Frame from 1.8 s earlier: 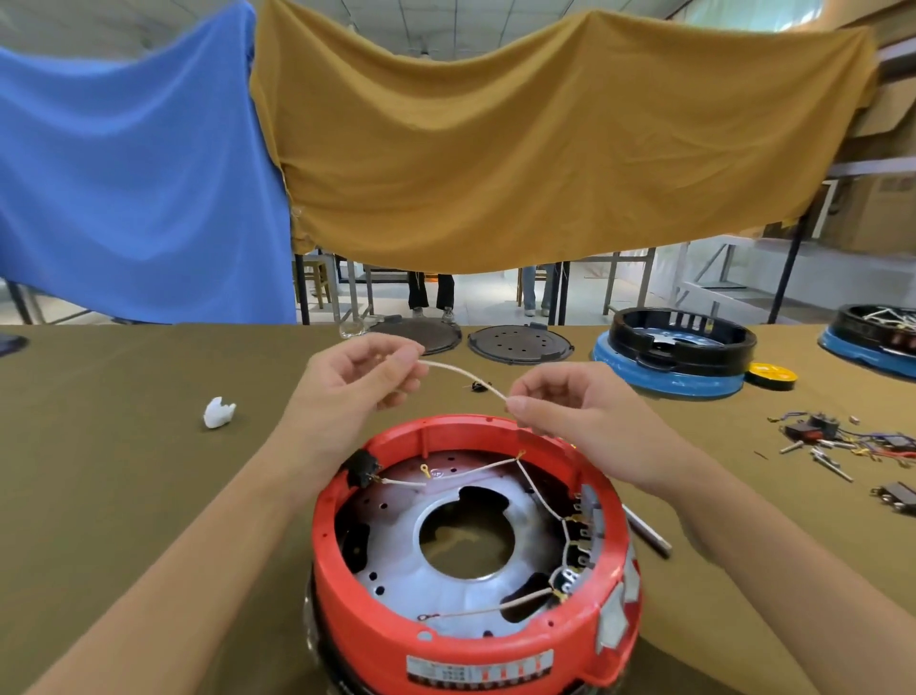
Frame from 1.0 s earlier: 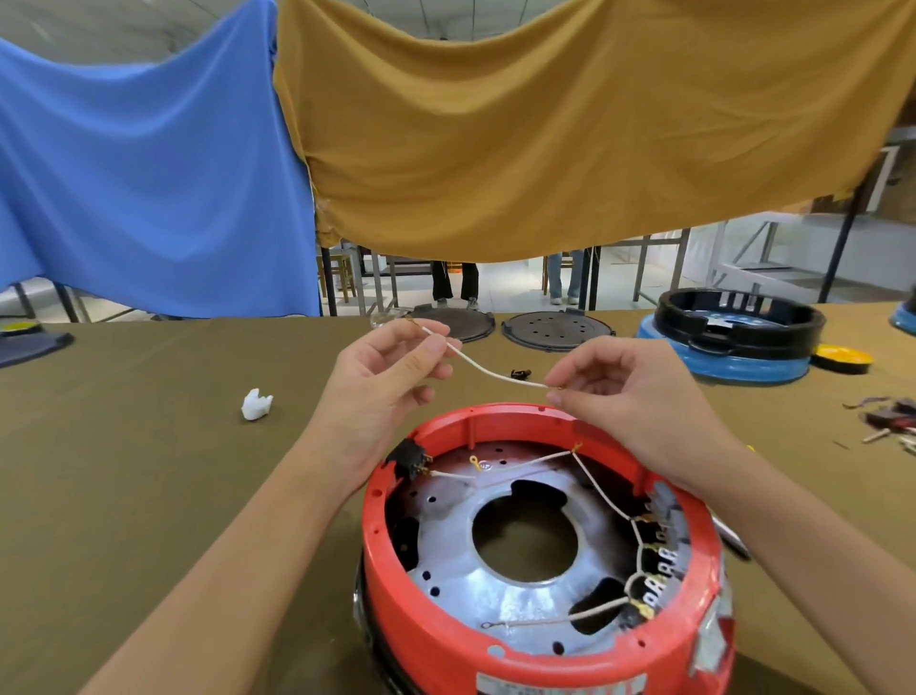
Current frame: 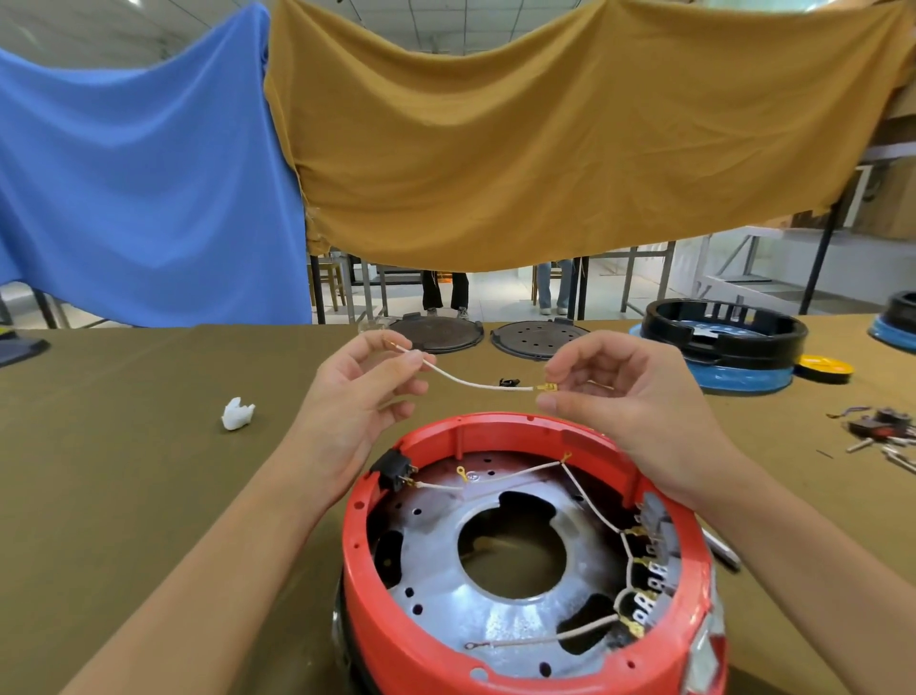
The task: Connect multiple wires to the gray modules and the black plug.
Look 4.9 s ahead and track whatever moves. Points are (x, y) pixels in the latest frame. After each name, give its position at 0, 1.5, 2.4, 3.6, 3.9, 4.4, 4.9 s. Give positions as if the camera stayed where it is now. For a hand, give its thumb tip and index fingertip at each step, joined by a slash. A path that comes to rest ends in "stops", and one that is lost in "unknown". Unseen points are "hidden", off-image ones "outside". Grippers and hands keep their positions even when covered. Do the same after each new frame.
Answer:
red round appliance housing: (527, 566) (479, 528) (495, 549) (491, 576) (482, 586) stops
long white wire with brass terminals: (469, 383) (555, 415) (513, 484) (523, 438) (504, 451) (522, 427) (487, 441)
left hand: (421, 361)/(411, 351) (391, 417)/(433, 388) (405, 467)/(411, 436) (519, 442)/(515, 461) (534, 447)/(520, 466) (518, 421)/(520, 458) (521, 436)/(516, 451)
right hand: (538, 408)/(549, 374) (505, 349)/(491, 334) (526, 392)/(522, 393) (544, 408)/(520, 404) (546, 425)/(518, 417) (537, 426)/(533, 424) (531, 422)/(527, 429)

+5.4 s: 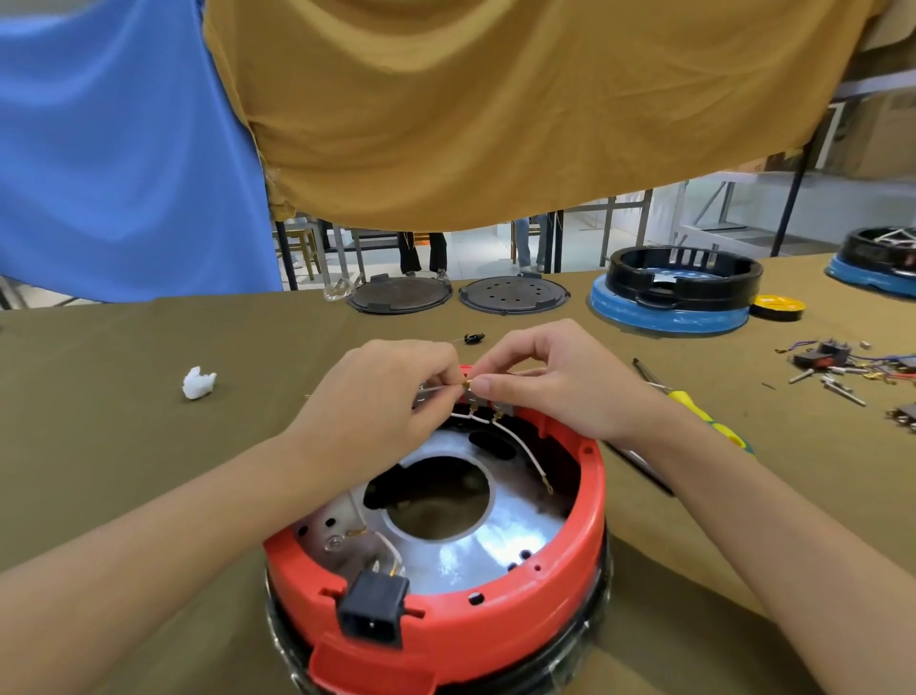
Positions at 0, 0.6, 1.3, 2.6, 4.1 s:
long white wire with brass terminals: (432, 388) (474, 382) (481, 385) (368, 442) hidden
left hand: (459, 385)/(455, 397) (471, 392)/(465, 407) (467, 392)/(468, 407) (483, 407)/(479, 429) (483, 408)/(484, 426)
right hand: (472, 381)/(469, 384) (478, 383)/(473, 379) (483, 385)/(477, 381) (505, 370)/(479, 372) (505, 374)/(477, 373)

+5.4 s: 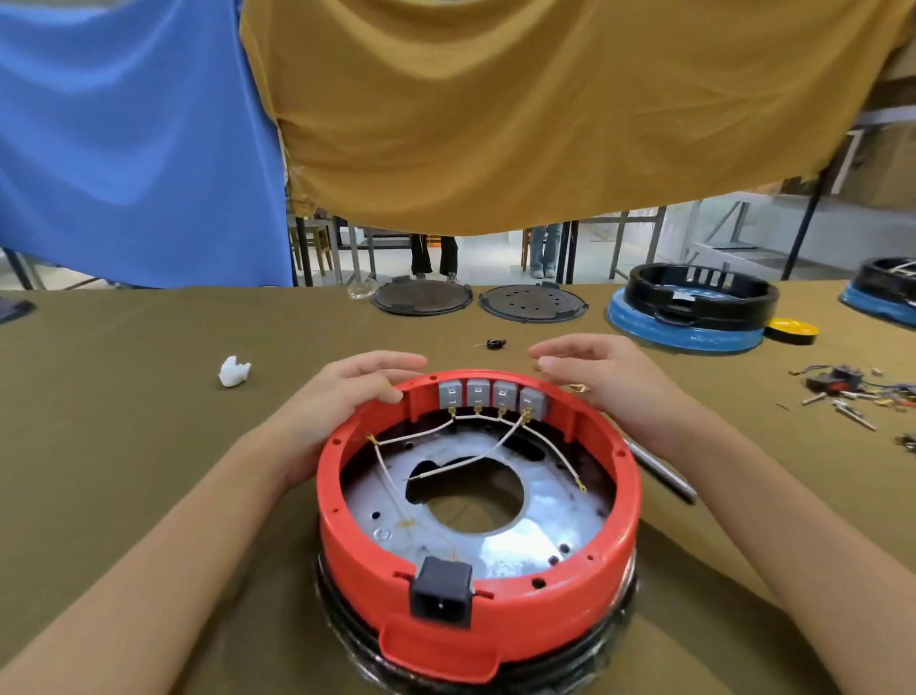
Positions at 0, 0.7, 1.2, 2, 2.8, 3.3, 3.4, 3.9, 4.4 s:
red round appliance housing: (477, 519) (465, 510) (459, 506) (496, 524) (500, 543) stops
short white wire with brass terminals: hidden hidden hidden (554, 335) (475, 395) (479, 405) (480, 406) (479, 422) (468, 432)
left hand: (397, 402)/(428, 373) (385, 398)/(422, 366) (382, 399)/(424, 377) (423, 399)/(449, 396) (455, 365)/(471, 353) (459, 368)/(471, 368) (459, 370)/(467, 374) (465, 385)/(467, 402) (478, 396)/(478, 409)
right hand: (539, 360)/(527, 354) (621, 361)/(609, 352) (583, 400)/(588, 416) (555, 337)/(535, 330) (481, 399)/(470, 409) (478, 403)/(468, 413) (479, 401)/(472, 405) (485, 380)/(476, 366) (478, 391)/(475, 383)

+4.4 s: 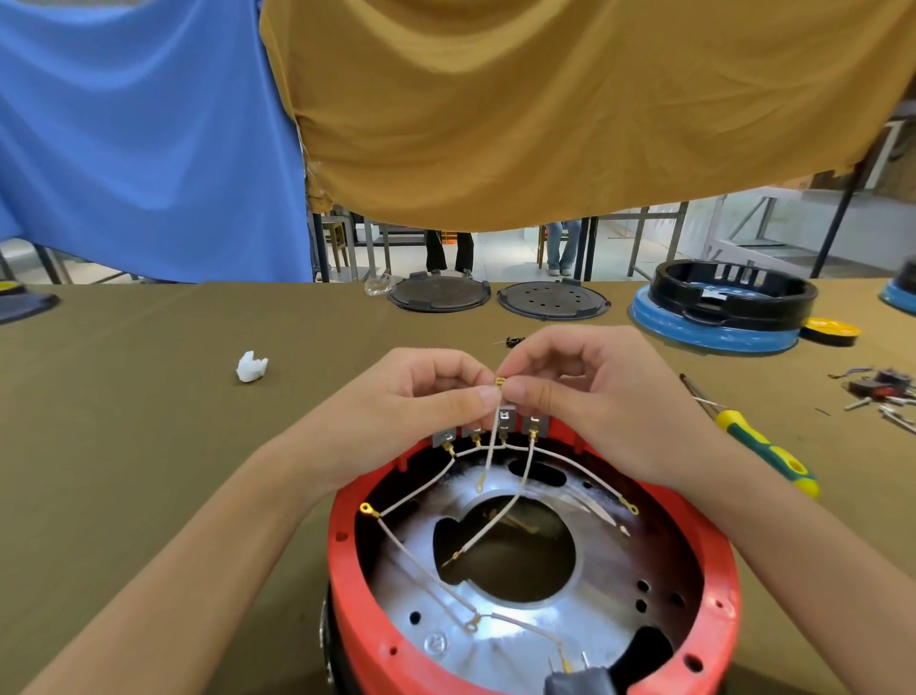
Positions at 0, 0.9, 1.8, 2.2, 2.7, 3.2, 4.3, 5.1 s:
red round appliance housing: (532, 559) (532, 559) (532, 559) (532, 559) (485, 556) (463, 557) stops
short white wire with brass terminals: (492, 434) (462, 380) (464, 383) (455, 410) (480, 397) (518, 423) (536, 441) hidden
left hand: (503, 397)/(503, 410) (486, 388)/(494, 397) (488, 385)/(490, 393) (479, 408)/(475, 422) (494, 404)/(488, 414) (498, 411)/(490, 428) (519, 427)/(524, 450) (522, 425)/(522, 448)
right hand: (503, 391)/(500, 383) (511, 382)/(507, 392) (508, 385)/(501, 379) (533, 380)/(507, 346) (549, 406)/(529, 400) (540, 410)/(496, 397) stops

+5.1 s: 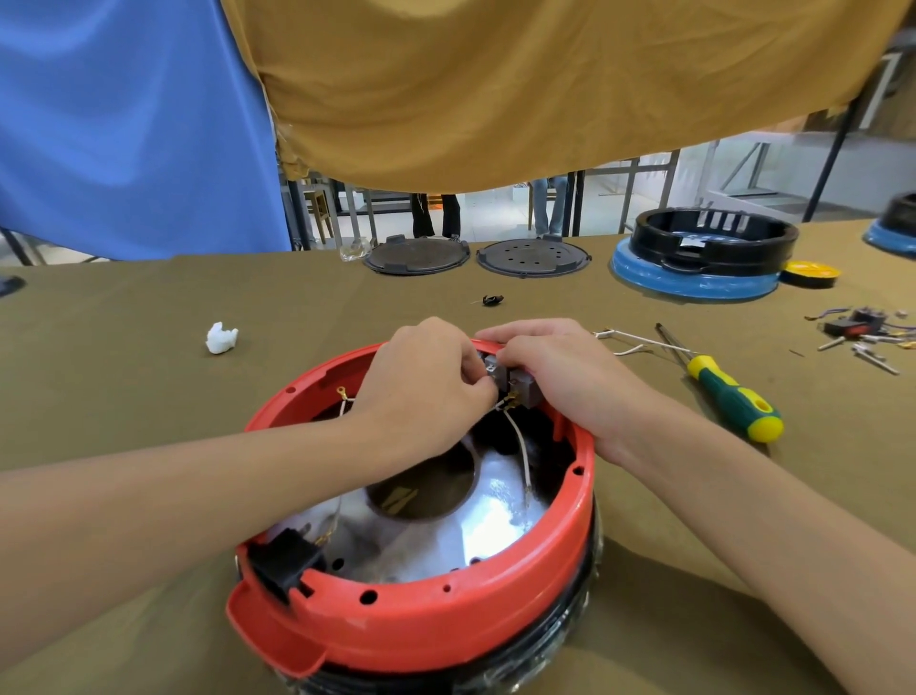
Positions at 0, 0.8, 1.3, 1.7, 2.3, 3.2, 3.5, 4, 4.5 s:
red round appliance housing: (415, 504) (412, 502) (416, 496) (441, 475) (446, 474) (474, 474) (476, 476) (466, 477) (466, 477)
medium white wire with brass terminals: hidden hidden hidden hidden hidden (538, 276) (517, 267) (460, 290) (465, 326)
left hand: (488, 378)/(487, 401) (486, 381)/(484, 396) (419, 338)/(404, 348) (382, 353)/(381, 364) (392, 350)/(410, 341) (416, 364)/(429, 348) (385, 391)/(406, 363) (413, 282)/(415, 273) (437, 315)/(439, 308)
right hand: (506, 367)/(467, 351) (503, 365)/(468, 349) (495, 352)/(474, 333) (511, 325)/(498, 310) (627, 289)/(603, 281) (552, 288)/(554, 312) (536, 286)/(518, 298) (493, 316)/(480, 322) (461, 347)/(458, 336)

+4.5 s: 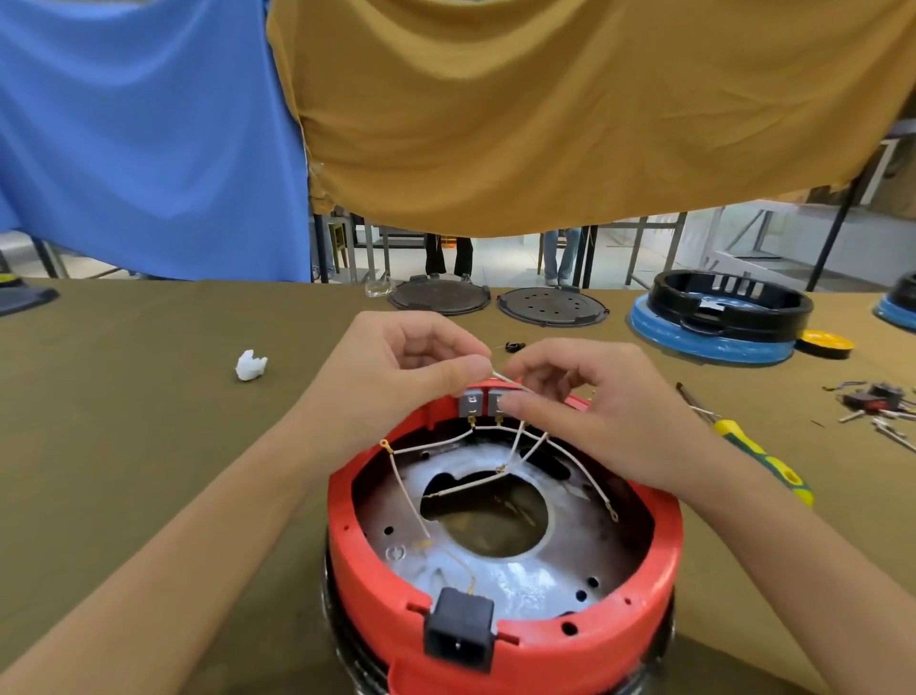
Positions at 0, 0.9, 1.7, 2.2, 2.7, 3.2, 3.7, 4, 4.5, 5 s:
red round appliance housing: (501, 533) (496, 531) (514, 527) (536, 526) stops
medium white wire with brass terminals: (510, 380) (516, 354) (504, 395) (435, 426) (438, 433) (442, 418) (439, 434) (435, 438) (443, 390) (480, 388)
left hand: (486, 368)/(486, 361) (392, 422)/(420, 415) (414, 399)/(444, 378) (433, 408)/(452, 386) (402, 428)/(446, 411) (403, 426)/(444, 413) (411, 424)/(446, 417) (413, 427)/(443, 416) (440, 399)/(430, 401) (419, 397)/(413, 396)
right hand: (504, 399)/(501, 388) (523, 362)/(502, 373) (509, 398)/(497, 403) (434, 422)/(422, 433) (441, 428)/(433, 446) (445, 415)/(445, 434) (443, 427)/(440, 443) (441, 433)/(437, 448) (446, 385)/(441, 400) (459, 317)/(463, 366)

